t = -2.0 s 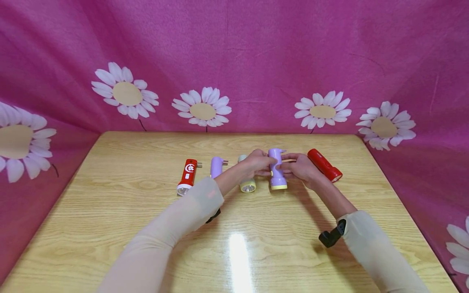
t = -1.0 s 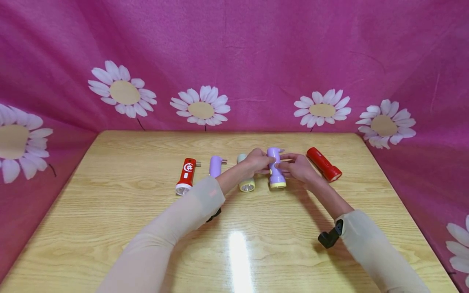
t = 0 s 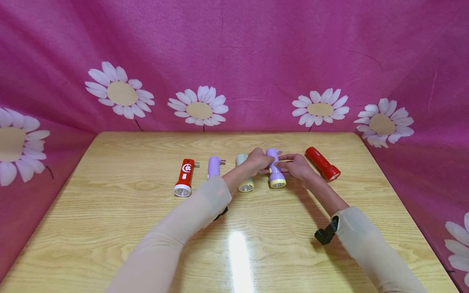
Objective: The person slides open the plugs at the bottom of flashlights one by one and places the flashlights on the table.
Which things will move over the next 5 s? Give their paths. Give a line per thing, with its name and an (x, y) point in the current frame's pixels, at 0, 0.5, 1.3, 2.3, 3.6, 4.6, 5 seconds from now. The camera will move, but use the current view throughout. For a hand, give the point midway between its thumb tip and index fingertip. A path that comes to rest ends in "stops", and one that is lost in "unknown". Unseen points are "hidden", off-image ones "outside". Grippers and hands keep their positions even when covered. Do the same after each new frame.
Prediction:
right hand: (276, 161) (277, 161) (277, 162) (276, 162) (293, 148) (315, 142) (317, 144)

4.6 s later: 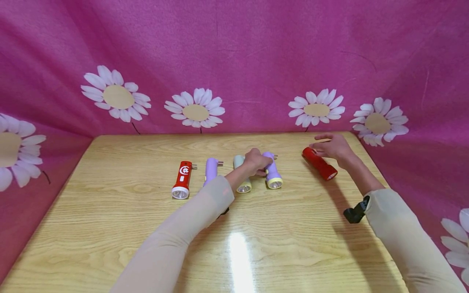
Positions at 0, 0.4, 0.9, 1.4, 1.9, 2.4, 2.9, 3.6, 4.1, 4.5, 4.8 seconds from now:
all-red flashlight: (320, 164) (320, 164) (320, 164) (319, 163) (318, 164) (316, 164) (314, 165) (313, 164) (312, 164) (310, 161) (310, 159)
left hand: (269, 161) (269, 161) (269, 161) (268, 161) (268, 161) (269, 161) (269, 161) (269, 161) (268, 160) (268, 154) (267, 145)
right hand: (312, 142) (314, 144) (314, 149) (316, 154) (313, 157) (310, 159) (308, 160) (307, 161) (306, 160) (304, 157) (304, 154)

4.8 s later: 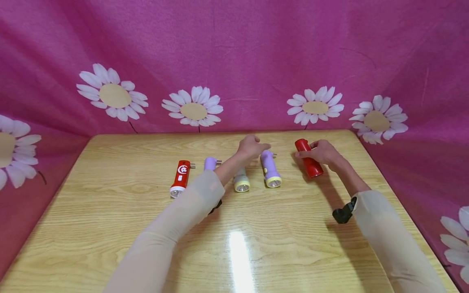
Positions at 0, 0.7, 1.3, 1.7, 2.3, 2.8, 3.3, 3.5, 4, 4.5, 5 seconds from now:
all-red flashlight: (309, 158) (303, 150) (297, 149) (295, 149) (292, 151) (293, 153) (295, 154) stops
left hand: (266, 144) (275, 131) (288, 132) (292, 132) (290, 134) (292, 136) (295, 139) (296, 137) stops
right hand: (303, 152) (299, 143) (293, 140) (292, 139) (289, 142) (290, 145) (294, 147) stops

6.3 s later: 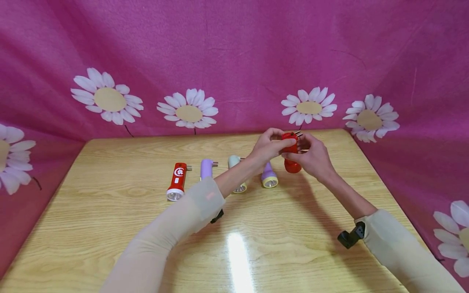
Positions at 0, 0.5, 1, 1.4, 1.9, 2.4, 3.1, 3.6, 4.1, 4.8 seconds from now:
all-red flashlight: (292, 153) (294, 158) (296, 162) (298, 165) (300, 164) (300, 164) (297, 166) stops
left hand: (291, 138) (292, 142) (293, 146) (295, 149) (297, 154) (298, 156) (294, 157) stops
right hand: (289, 148) (292, 151) (294, 154) (297, 157) (301, 155) (301, 156) (297, 158) stops

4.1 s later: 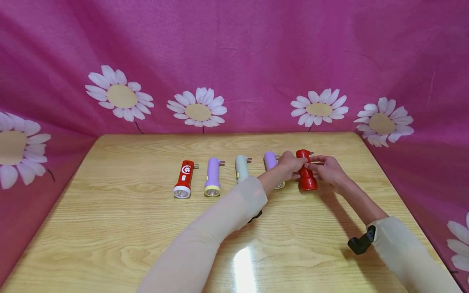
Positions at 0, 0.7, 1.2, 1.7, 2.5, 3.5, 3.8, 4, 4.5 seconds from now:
left hand: (302, 161) (302, 161) (303, 162) (304, 163) (305, 165) (303, 164) (299, 154) (297, 148) (295, 138)
right hand: (307, 161) (307, 162) (309, 161) (309, 161) (308, 162) (307, 160) (309, 159) (313, 158) (312, 147)

